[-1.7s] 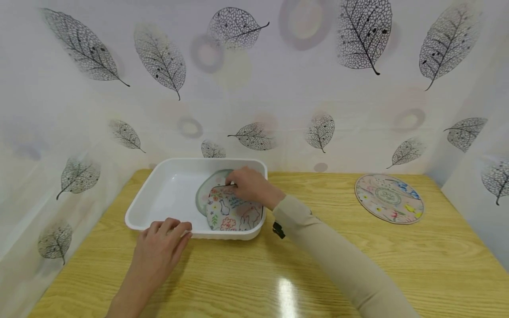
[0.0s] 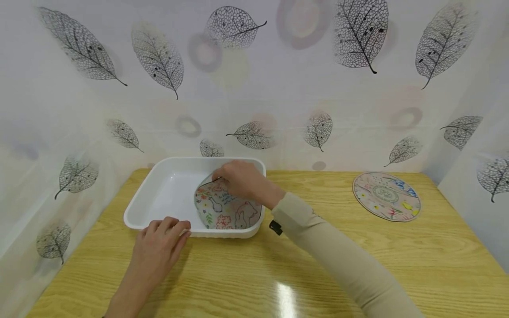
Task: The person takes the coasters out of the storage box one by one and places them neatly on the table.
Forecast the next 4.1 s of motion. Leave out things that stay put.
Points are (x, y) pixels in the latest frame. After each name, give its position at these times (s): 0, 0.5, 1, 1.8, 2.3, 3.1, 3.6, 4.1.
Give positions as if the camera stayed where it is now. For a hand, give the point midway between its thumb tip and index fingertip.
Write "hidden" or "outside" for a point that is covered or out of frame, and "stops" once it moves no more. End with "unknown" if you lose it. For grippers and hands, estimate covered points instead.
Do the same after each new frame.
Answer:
round coaster with bunny and flower doodles: (227, 204) (227, 203) (227, 201) (228, 199) (230, 198) (231, 198) (232, 197) (235, 192)
right hand: (216, 181) (216, 180) (219, 178) (225, 172) (229, 170) (228, 176) (233, 173) (241, 167)

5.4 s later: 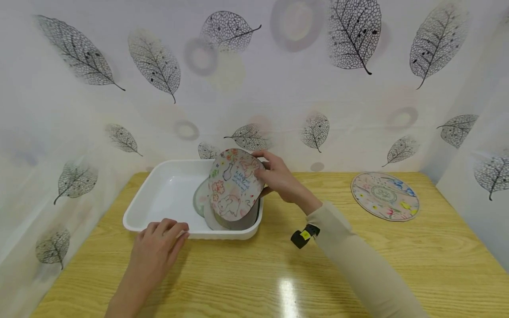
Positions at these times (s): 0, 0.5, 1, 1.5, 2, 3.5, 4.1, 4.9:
round coaster with bunny and flower doodles: (236, 184) (244, 182) (250, 180) (263, 173) (275, 167) (308, 167) (313, 174) (320, 180)
right hand: (252, 163) (263, 162) (271, 162) (284, 155) (297, 151) (330, 153) (334, 160) (341, 169)

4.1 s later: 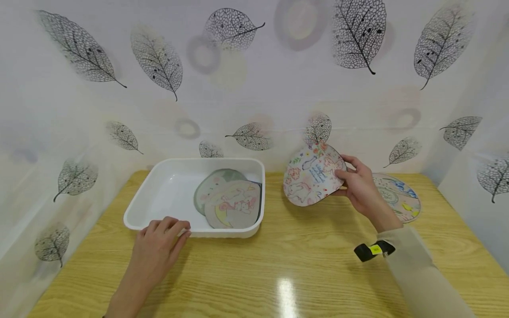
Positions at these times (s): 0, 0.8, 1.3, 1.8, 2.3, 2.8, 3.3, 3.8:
round coaster with bunny and flower doodles: (315, 174) (321, 180) (321, 186) (320, 188) (320, 191) stops
right hand: (336, 160) (343, 169) (343, 174) (343, 177) (344, 178) (345, 182) (348, 185) (349, 188)

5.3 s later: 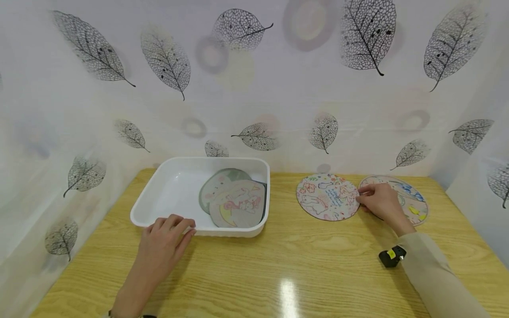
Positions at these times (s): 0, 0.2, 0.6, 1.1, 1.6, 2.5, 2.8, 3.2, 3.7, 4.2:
right hand: (358, 196) (358, 196) (358, 197) (356, 199) (354, 197) (341, 204) (338, 205) (332, 205) (326, 206) (319, 205)

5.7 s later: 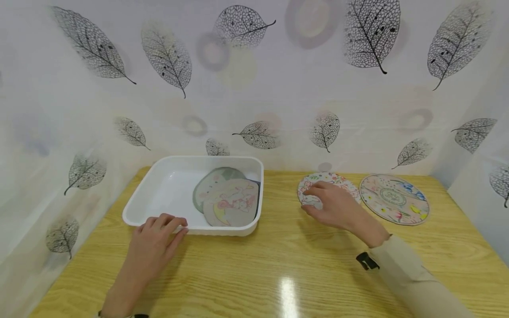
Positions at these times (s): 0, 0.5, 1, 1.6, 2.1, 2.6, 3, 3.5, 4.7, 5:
right hand: (303, 202) (281, 196) (253, 187) (237, 186) (226, 187) (222, 188) (224, 189) (231, 191) (230, 185) (232, 183)

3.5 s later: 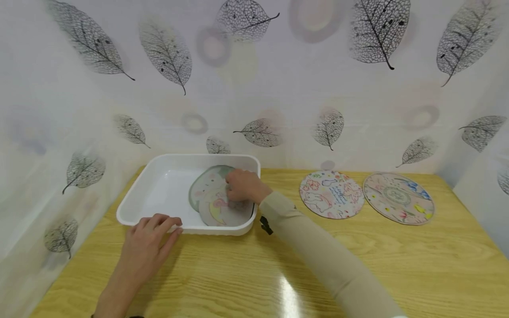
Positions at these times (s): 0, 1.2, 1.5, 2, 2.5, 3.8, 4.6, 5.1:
white plastic storage box: (189, 193) (190, 193) (190, 194) (189, 193) (190, 194) (190, 195) (171, 193) (168, 192)
round coaster with yellow moon and pink figure: (226, 201) (226, 201) (227, 201) (226, 201) (226, 202) (222, 201) (199, 203) (195, 202)
left hand: (180, 230) (180, 230) (181, 229) (180, 230) (180, 230) (180, 232) (158, 229) (154, 227)
right hand: (232, 190) (231, 184) (233, 182) (232, 183) (229, 183) (212, 176) (196, 181) (191, 182)

